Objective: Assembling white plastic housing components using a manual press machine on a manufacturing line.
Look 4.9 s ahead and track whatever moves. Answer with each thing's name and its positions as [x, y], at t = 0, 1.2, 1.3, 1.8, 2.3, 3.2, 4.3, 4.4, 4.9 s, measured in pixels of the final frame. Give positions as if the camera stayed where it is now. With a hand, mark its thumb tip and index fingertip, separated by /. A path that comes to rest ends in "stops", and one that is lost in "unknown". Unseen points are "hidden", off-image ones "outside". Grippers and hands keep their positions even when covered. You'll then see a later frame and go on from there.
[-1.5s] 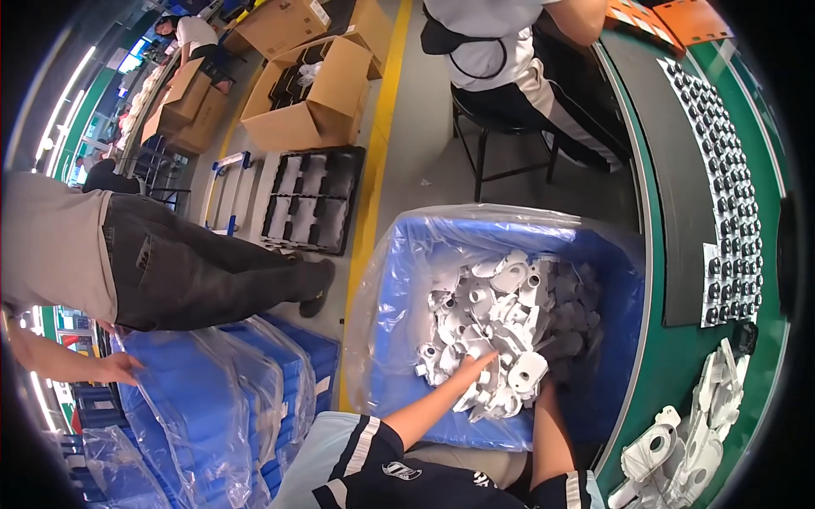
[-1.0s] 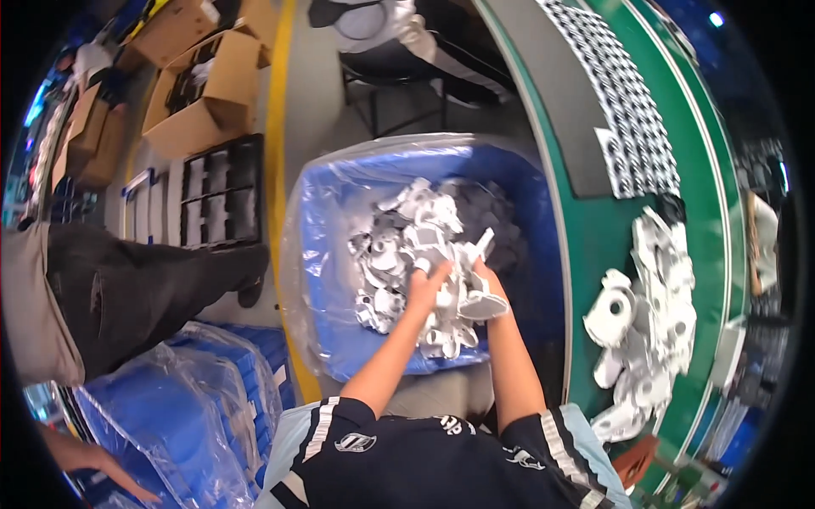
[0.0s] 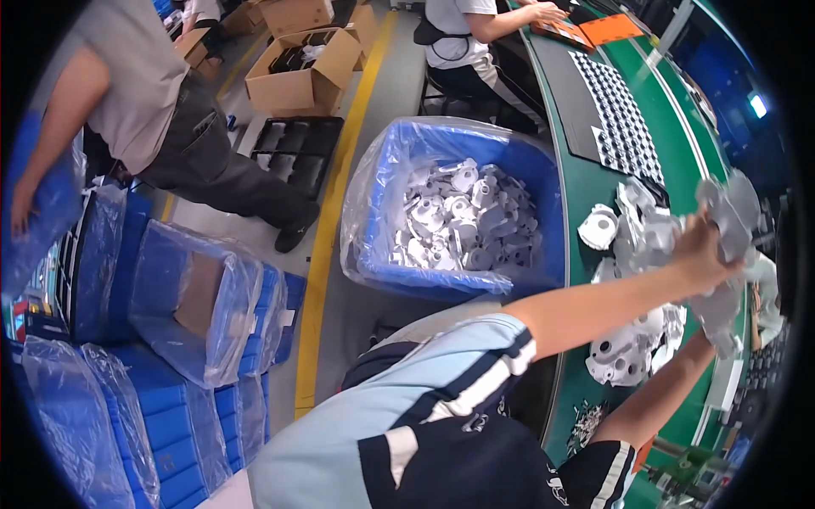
bunch of white plastic housings: [719, 255] [666, 363] [664, 354] [657, 335] stops
white plastic housing with tube: hidden hidden hidden [603, 343] [550, 440] [603, 439] [614, 431] [615, 430] [621, 404]
white plastic cover with hole: hidden hidden hidden hidden [604, 491] outside [614, 439] [616, 439] [620, 414]
left hand: [733, 268]/[713, 231] [634, 403]/[658, 387] [611, 395]/[645, 376] [589, 365]/[610, 337] [570, 442]/[557, 437] [610, 431]/[614, 431] [599, 436]/[615, 427] [598, 439]/[617, 428] [608, 405]/[617, 398]
right hand: [676, 252]/[672, 240] [694, 376]/[691, 372] [698, 367]/[696, 364] [696, 377]/[692, 379] [554, 455]/[573, 442] outside [606, 443]/[624, 434] [606, 440]/[622, 432] [585, 470]/[595, 466]

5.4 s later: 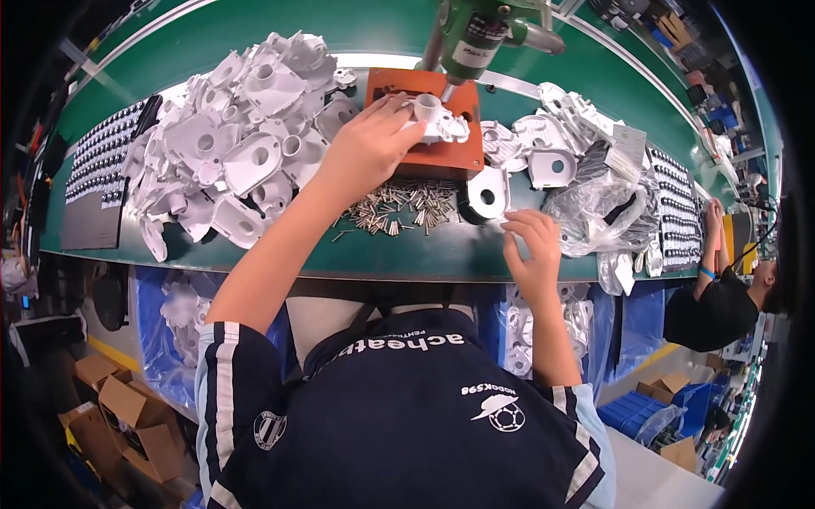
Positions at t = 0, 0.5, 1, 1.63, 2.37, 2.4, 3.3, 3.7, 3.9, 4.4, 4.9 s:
white plastic housing with tube: [430, 117] [432, 102] [416, 105] stops
small black round insert: hidden hidden hidden [476, 114] [435, 110] stops
small metal pin: hidden hidden hidden hidden hidden hidden hidden [451, 166] [448, 112] [440, 105] hidden
left hand: [406, 139]/[418, 125] [410, 117]/[413, 110] [433, 173]/[420, 124] [428, 173]/[413, 123] [423, 172]/[412, 121] [423, 172]/[413, 121] [426, 173]/[413, 116] [422, 172]/[409, 118] [427, 175]/[412, 123] [426, 172]/[411, 118] [421, 170]/[409, 117]
right hand: [510, 234]/[508, 227] [499, 232]/[497, 224] [497, 80]/[498, 72] [489, 103]/[478, 95] [445, 123]/[439, 109] [444, 125]/[438, 111] [405, 227]/[404, 220] [450, 171]/[450, 154] [457, 114]/[457, 106] [441, 102]/[447, 103] [458, 149]/[457, 110]

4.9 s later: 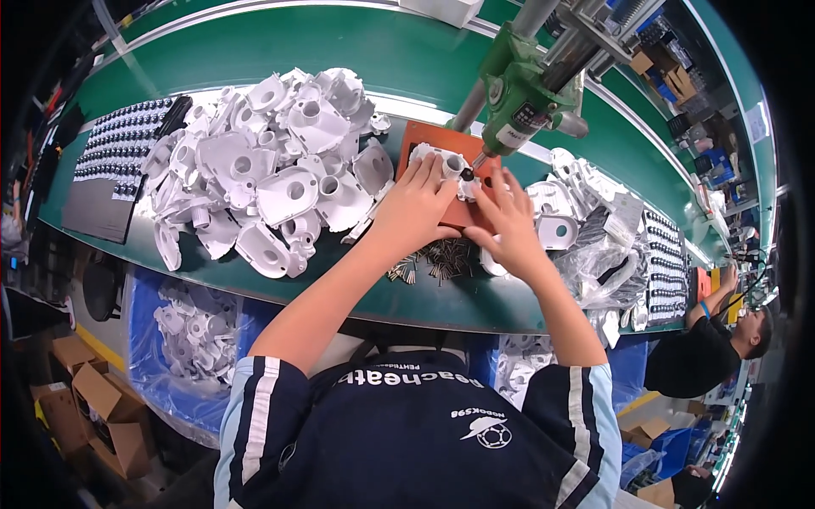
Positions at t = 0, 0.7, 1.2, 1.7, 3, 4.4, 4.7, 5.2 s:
white plastic housing with tube: [451, 167] [472, 169] [455, 207] [444, 239] [443, 74] [490, 84] stops
white plastic cover with hole: [493, 261] [493, 261] [493, 261] [493, 261] [503, 250] [427, 246] [420, 249] [457, 197]
white plastic housing with tube: hidden hidden hidden hidden [365, 220] [402, 238] [398, 243] [437, 184]
metal press lever: [579, 87] [673, 148] [662, 137] hidden [585, 91] stops
left hand: [449, 228]/[448, 180] [466, 235]/[463, 186] [445, 188]/[442, 182] [471, 224]/[483, 180] [435, 79]/[420, 45] [397, 275]/[399, 240] [427, 299]/[417, 260] [441, 213]/[457, 199]
right hand: [484, 213]/[489, 178] [719, 85]/[705, 82] [737, 109]/[711, 69] unknown

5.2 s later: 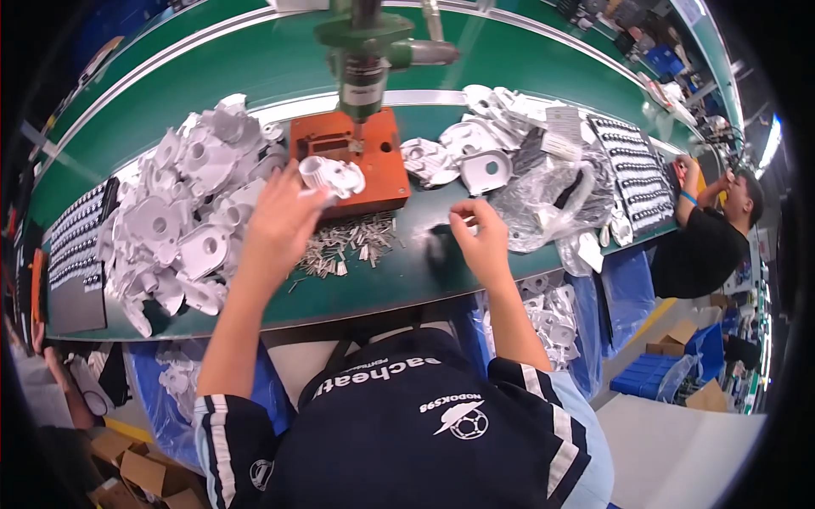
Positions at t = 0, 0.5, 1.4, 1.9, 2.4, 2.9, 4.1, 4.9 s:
white plastic cover with hole: [339, 183] [357, 152] [345, 163] hidden hidden hidden hidden hidden
white plastic housing with tube: [325, 176] [344, 143] [330, 151] [328, 154] [327, 150] [325, 157] [318, 153] [313, 152]
small black round insert: hidden hidden [571, 181] [345, 150] [332, 155] stops
small metal pin: hidden hidden hidden hidden hidden [324, 275] [372, 152] [345, 147]
left hand: [314, 210]/[321, 190] [338, 167]/[339, 151] [352, 210]/[331, 165] [354, 211]/[330, 165] [350, 205]/[328, 158] [354, 216]/[328, 166] [350, 210]/[326, 163] [349, 209]/[323, 161]
right hand: [457, 214]/[457, 207] [553, 191]/[557, 188] [572, 185]/[572, 176] [357, 155]/[355, 146] [357, 250]/[348, 235] [335, 280]/[330, 274] [379, 153]/[375, 145] [351, 155]/[352, 143]

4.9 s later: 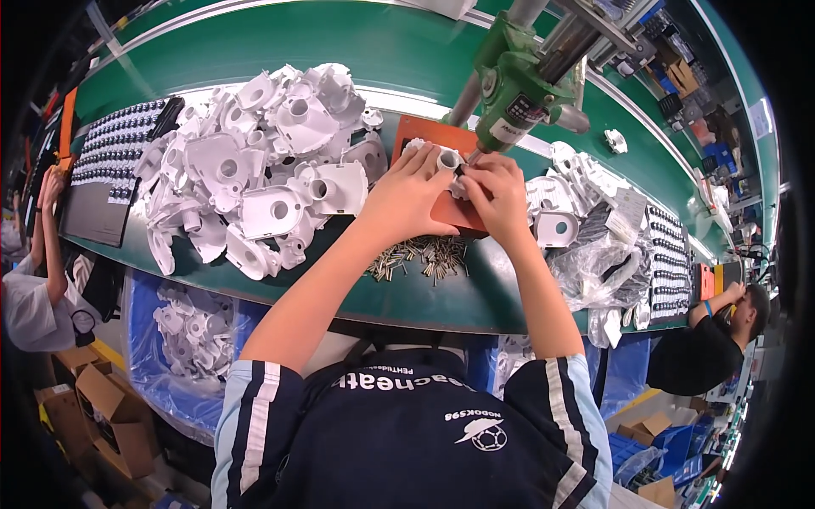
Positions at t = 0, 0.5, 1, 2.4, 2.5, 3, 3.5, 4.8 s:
white plastic housing with tube: [446, 163] [442, 164] [455, 167] [458, 50] [475, 60] stops
white plastic cover with hole: [555, 229] [555, 229] [555, 229] [545, 223] [551, 224] [537, 241] [514, 257] [442, 234]
white plastic housing with tube: [334, 188] [334, 188] [334, 188] [334, 188] [334, 188] [327, 180] [360, 200] [418, 229]
metal press lever: [581, 81] [581, 81] [643, 195] [583, 77] stops
left hand: [450, 225]/[444, 173] [446, 227]/[441, 175] [455, 229]/[450, 178] [420, 67]/[428, 41] [423, 66]/[422, 42] [335, 176]/[314, 161] [360, 201]/[340, 192] [421, 269]/[419, 241]
right hand: [468, 177]/[472, 167] [620, 72]/[602, 67] [573, 343]/[603, 319] [554, 232]/[577, 197] [562, 231]/[581, 203] [558, 252]/[573, 216] [534, 286]/[539, 226] [446, 255]/[465, 203]

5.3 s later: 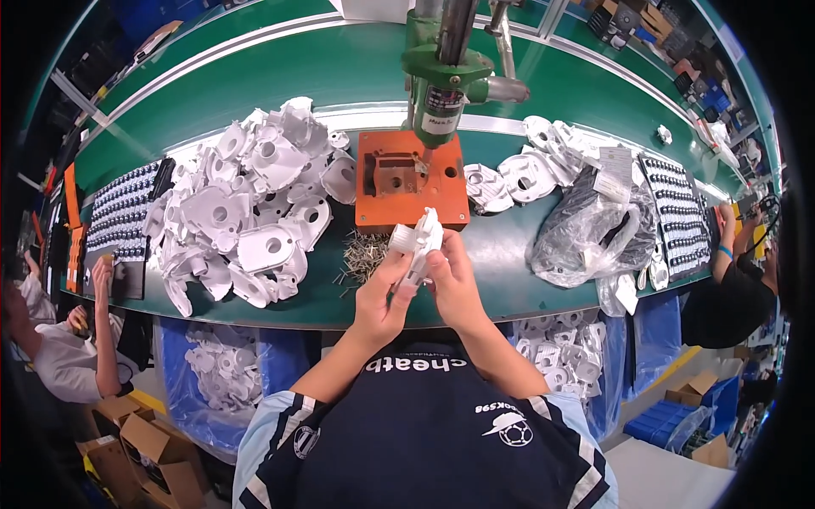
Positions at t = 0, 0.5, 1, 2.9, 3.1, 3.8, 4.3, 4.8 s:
white plastic cover with hole: [428, 244] [457, 246] [422, 199] [420, 183] hidden hidden hidden hidden
white plastic housing with tube: [411, 242] [440, 244] [406, 188] [403, 171] stops
small metal pin: hidden hidden hidden hidden hidden hidden [414, 255] [425, 165]
left hand: [407, 283]/[402, 252] [444, 293]/[445, 256] [388, 218]/[395, 201] [415, 226]/[402, 189] [415, 226]/[401, 181] stops
right hand: [426, 251]/[423, 229] [469, 239]/[441, 228] [600, 229]/[604, 225] [427, 164]/[428, 160] [424, 165]/[427, 163] [417, 273]/[411, 263] [420, 261]/[419, 252] [428, 167]/[432, 161]

